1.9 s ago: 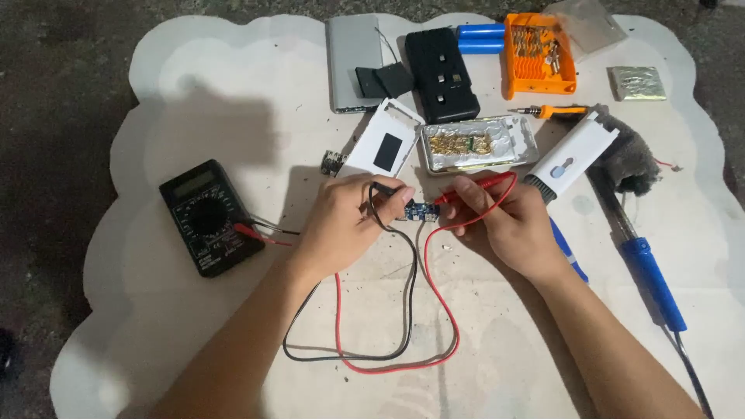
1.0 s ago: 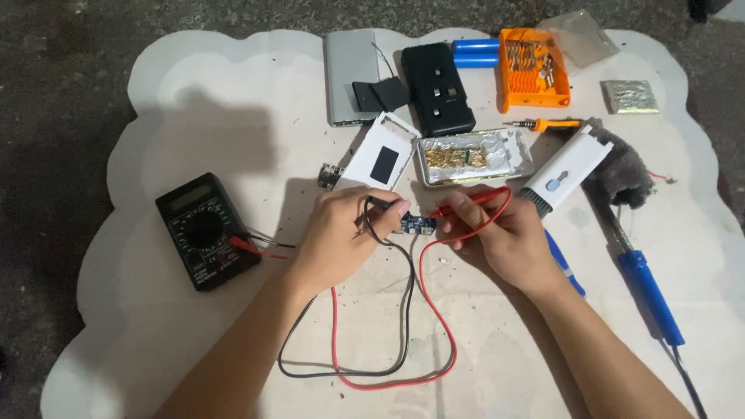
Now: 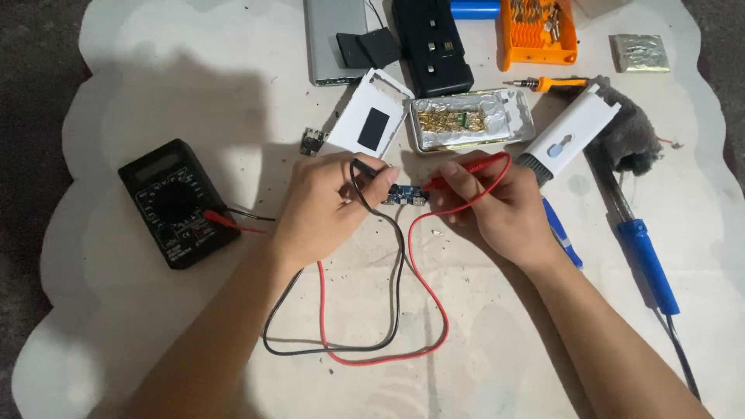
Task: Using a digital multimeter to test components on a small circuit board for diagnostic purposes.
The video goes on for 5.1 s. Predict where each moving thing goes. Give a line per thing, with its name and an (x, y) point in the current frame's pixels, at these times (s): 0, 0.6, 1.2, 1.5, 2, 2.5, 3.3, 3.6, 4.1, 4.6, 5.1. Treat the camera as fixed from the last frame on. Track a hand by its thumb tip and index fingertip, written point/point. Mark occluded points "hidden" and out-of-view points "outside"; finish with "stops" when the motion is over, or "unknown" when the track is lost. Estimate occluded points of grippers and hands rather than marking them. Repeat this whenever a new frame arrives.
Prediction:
red multimeter probe: (464, 171) (464, 171) (471, 169) (469, 169) (456, 178) (456, 178) (459, 178) (458, 174) (452, 179) (454, 181) (444, 190)
left hand: (392, 169)/(392, 178) (390, 168)/(388, 177) (392, 169)/(388, 183) (393, 171)/(387, 182) (387, 168)/(385, 179) (387, 165)/(384, 177) (387, 162)/(384, 174) (385, 162)/(382, 175) (384, 163)/(382, 174) (383, 162)/(381, 174) (385, 165)/(367, 185)
right hand: (440, 170)/(427, 175) (444, 171)/(432, 176) (445, 170)/(433, 181) (449, 167)/(439, 182) (432, 171)/(426, 186) (437, 170)/(430, 180) (433, 176)/(424, 183) (434, 166)/(424, 175) (431, 174)/(423, 178) (433, 177)/(425, 182) (419, 187)/(417, 197)

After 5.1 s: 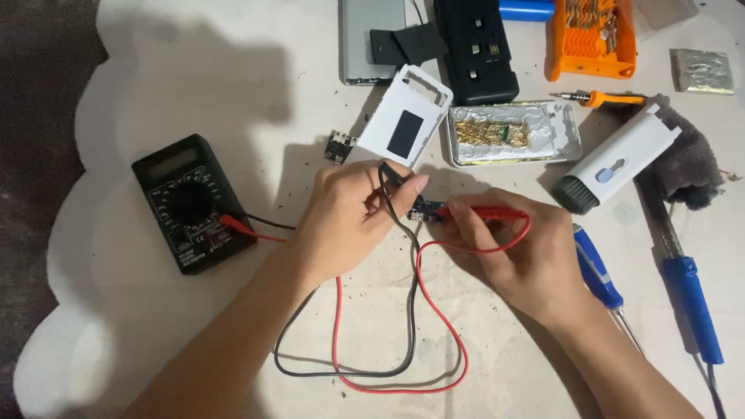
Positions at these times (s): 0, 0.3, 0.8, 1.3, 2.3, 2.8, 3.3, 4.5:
red multimeter probe: (482, 213) (498, 208) (495, 203) (493, 205) (495, 202) (495, 202) (493, 203) (490, 206)
left hand: (420, 182)/(397, 202) (420, 185)/(414, 188) (421, 183)/(408, 191) (426, 190)/(416, 195) (427, 191)/(416, 193) (421, 180)/(409, 189) (427, 185)/(413, 193) (428, 187)/(415, 193)
right hand: (455, 209)/(450, 217) (476, 201)/(459, 217) (474, 195)/(462, 222) (469, 199)/(459, 225) (473, 197)/(459, 215) (473, 194)/(459, 217) (472, 195)/(457, 216) (463, 200)/(454, 214)

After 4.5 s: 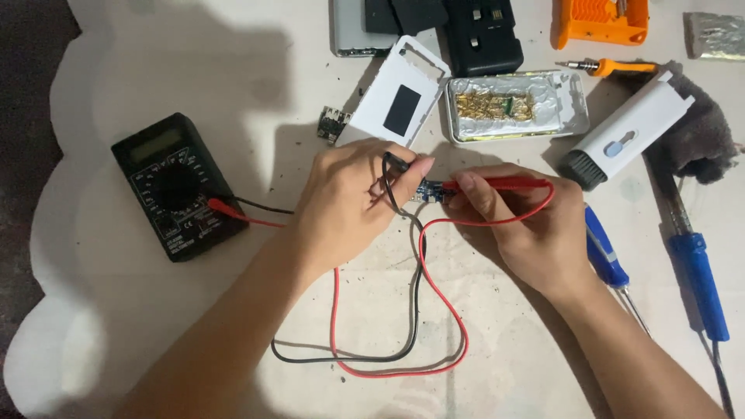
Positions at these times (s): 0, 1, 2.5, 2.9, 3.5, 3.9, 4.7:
left hand: (427, 163)/(413, 171) (424, 178)/(411, 180) (421, 168)/(409, 172) (427, 176)/(417, 173) (424, 172)/(415, 173) (423, 171)/(414, 174) (426, 179)/(420, 173)
right hand: (464, 177)/(454, 193) (498, 169)/(471, 177) (484, 172)/(459, 205) (484, 172)/(456, 197) (485, 174)/(464, 208) stops

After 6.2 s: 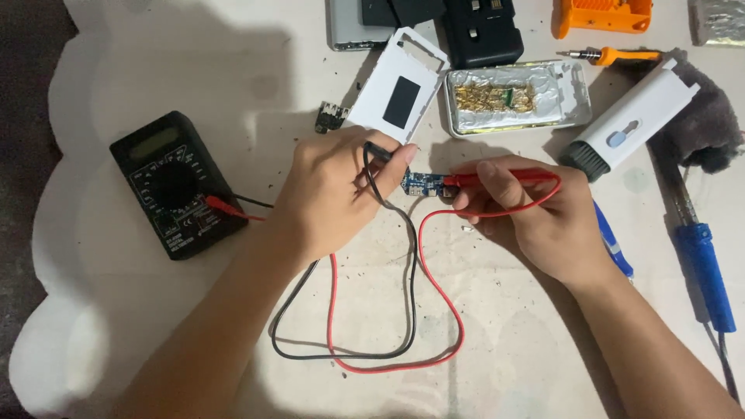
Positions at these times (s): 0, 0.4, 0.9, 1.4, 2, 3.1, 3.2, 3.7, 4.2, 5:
right hand: (485, 167)/(459, 190) (485, 162)/(461, 189) (476, 166)/(450, 178) (474, 167)/(448, 189) (475, 168)/(449, 185) (474, 170)/(449, 192) (474, 171)/(449, 193) (477, 173)/(448, 184) (472, 171)/(446, 192) (473, 171)/(448, 195)

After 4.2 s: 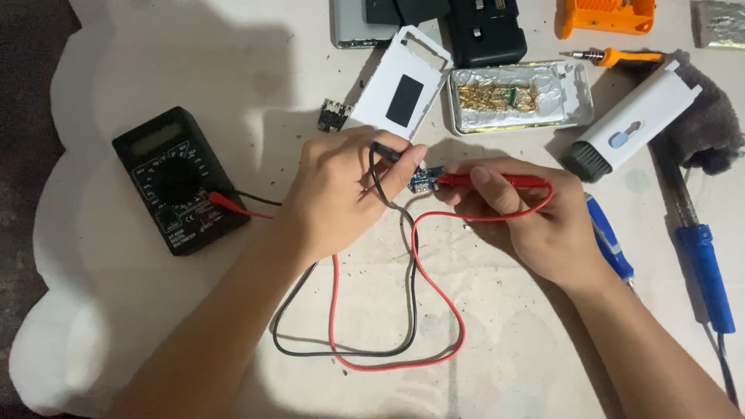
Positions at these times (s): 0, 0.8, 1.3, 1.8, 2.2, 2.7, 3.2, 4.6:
black multimeter probe: (391, 155) (394, 158) (384, 143) (389, 149) (377, 143) stops
left hand: (419, 152)/(406, 159) (422, 155)/(406, 163) (411, 137)/(389, 167) (415, 144)/(399, 162) (402, 139)/(357, 180) (405, 143)/(374, 173) (404, 144)/(370, 176) (406, 143)/(357, 178)
right hand: (476, 170)/(449, 190) (477, 170)/(451, 193) (473, 177)/(448, 192) (473, 174)/(448, 189) (474, 173)/(445, 197) (473, 173)/(445, 196) (473, 176)/(448, 195) (488, 180)/(466, 191)

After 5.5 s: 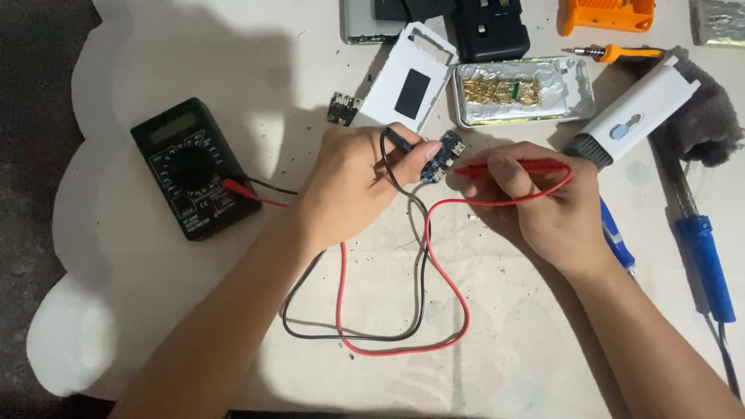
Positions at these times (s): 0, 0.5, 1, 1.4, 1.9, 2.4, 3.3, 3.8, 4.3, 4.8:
black multimeter probe: (403, 144) (398, 142) (398, 143) (392, 135) (392, 138) (394, 139) (389, 133) (398, 140) stops
left hand: (434, 150)/(411, 172) (425, 141)/(376, 173) (429, 145)/(388, 177) (422, 136)/(408, 164) (418, 137)/(387, 174) (420, 139)/(367, 169) (418, 130)/(398, 156) (425, 138)/(410, 150) stops
right hand: (495, 157)/(467, 172) (487, 164)/(469, 193) (482, 165)/(460, 174) (483, 166)/(461, 175) (483, 165)/(459, 178) (487, 166)/(467, 182) (487, 151)/(459, 162) (489, 149)/(458, 175) (490, 150)/(461, 166) (488, 152)/(457, 167)

